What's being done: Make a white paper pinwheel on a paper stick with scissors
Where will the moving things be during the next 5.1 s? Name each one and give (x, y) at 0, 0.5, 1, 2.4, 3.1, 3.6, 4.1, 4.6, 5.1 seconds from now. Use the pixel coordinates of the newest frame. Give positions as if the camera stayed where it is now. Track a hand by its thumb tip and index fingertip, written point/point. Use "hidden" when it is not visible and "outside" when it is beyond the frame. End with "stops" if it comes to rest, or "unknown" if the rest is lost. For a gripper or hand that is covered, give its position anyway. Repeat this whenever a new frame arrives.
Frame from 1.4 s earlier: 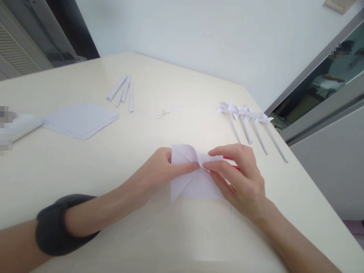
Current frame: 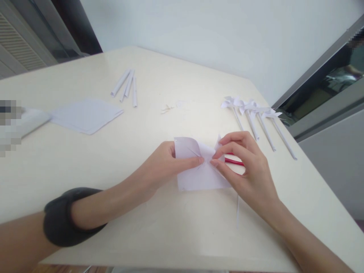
left hand: (206, 158)/(208, 159) (207, 159)/(205, 164) (199, 154)/(200, 151) (200, 158)/(202, 164) (205, 154)/(203, 159) (206, 158)/(207, 163) (207, 160)/(213, 160) (206, 160)/(212, 159) (206, 161)/(211, 162)
right hand: (216, 161)/(216, 160) (214, 162)/(216, 163) (230, 158)/(232, 149) (228, 161)/(228, 163) (227, 156)/(227, 161) (216, 161)/(217, 161) stops

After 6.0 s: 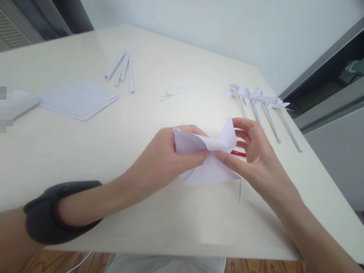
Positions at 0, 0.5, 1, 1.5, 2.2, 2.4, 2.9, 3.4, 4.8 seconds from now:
white paper square folded into a pinwheel: (210, 152) (210, 153) (216, 144) (222, 143) (216, 148) (215, 148) (215, 151) (216, 152) (216, 148)
left hand: (209, 152)/(211, 152) (211, 153)/(209, 146) (195, 121)/(196, 131) (219, 164)/(202, 153) (218, 160)/(217, 154) (216, 164)/(212, 157) (218, 159)/(216, 156) (210, 161)/(212, 151) (221, 169)/(198, 162)
right hand: (218, 154)/(227, 127) (213, 154)/(206, 144) (223, 144)/(215, 143) (224, 144)/(215, 141) (219, 149)/(212, 146) (218, 149)/(211, 144) (215, 151)/(206, 147) (220, 150)/(211, 145) (218, 151)/(211, 145)

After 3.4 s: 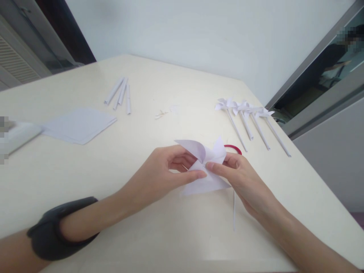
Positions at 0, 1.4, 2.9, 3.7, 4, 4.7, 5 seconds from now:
left hand: (199, 173)/(201, 164) (209, 181)/(188, 176) (197, 163)/(182, 165) (199, 162)/(182, 162) (203, 164)/(182, 161) (199, 162)/(184, 159) (199, 163)/(184, 159)

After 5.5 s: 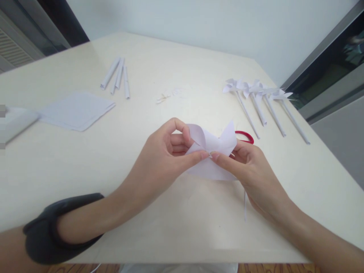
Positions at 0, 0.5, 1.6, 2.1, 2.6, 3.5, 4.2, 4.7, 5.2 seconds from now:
white paper square folded into a pinwheel: (210, 152) (210, 152) (209, 151) (209, 151) (205, 150) (204, 144) stops
left hand: (208, 152)/(190, 146) (209, 149)/(190, 147) (206, 148)/(186, 146) (206, 149)/(186, 147) (200, 146)/(184, 145) (203, 147)/(183, 145) (203, 150)/(182, 147) stops
right hand: (213, 153)/(206, 147) (212, 152)/(205, 148) (213, 151)/(206, 148) (215, 152)/(207, 149) (216, 160)/(241, 131) (212, 161)/(210, 161) (214, 156)/(214, 159) (215, 158)/(216, 160) (216, 158)/(217, 160)

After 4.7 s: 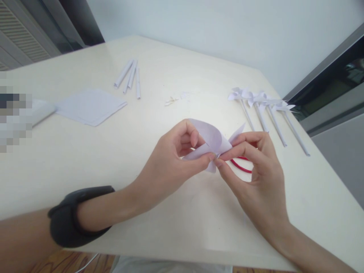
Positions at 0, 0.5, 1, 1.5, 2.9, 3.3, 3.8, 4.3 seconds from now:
white paper square folded into a pinwheel: (216, 148) (214, 148) (215, 150) (218, 150) (220, 153) stops
left hand: (211, 154)/(192, 149) (213, 154)/(194, 149) (214, 152)/(194, 148) (215, 155)/(195, 149) (219, 156)/(206, 147) (218, 153)/(209, 143) (219, 154)/(209, 145) (217, 153)/(200, 148)
right hand: (221, 161)/(222, 163) (222, 161)/(223, 163) (222, 161)/(227, 162) (222, 162)/(245, 123) (220, 160)/(230, 144) (223, 158)/(229, 143) (222, 158)/(232, 146) (222, 158)/(229, 148)

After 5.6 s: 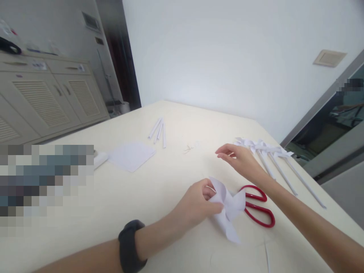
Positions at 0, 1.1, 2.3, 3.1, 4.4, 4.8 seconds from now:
white paper square folded into a pinwheel: (227, 206) (223, 206) (228, 223) (225, 225) (224, 213) (222, 208)
left hand: (223, 206)/(222, 194) (219, 207)/(226, 205) (223, 223)/(228, 222) (222, 225)/(235, 221) (226, 225)/(223, 227) (222, 221)/(225, 224)
right hand: (220, 154)/(216, 156) (219, 174)/(209, 168) (241, 219)/(233, 220) (241, 228)/(227, 231) (228, 230)/(230, 256) (225, 227)/(226, 250)

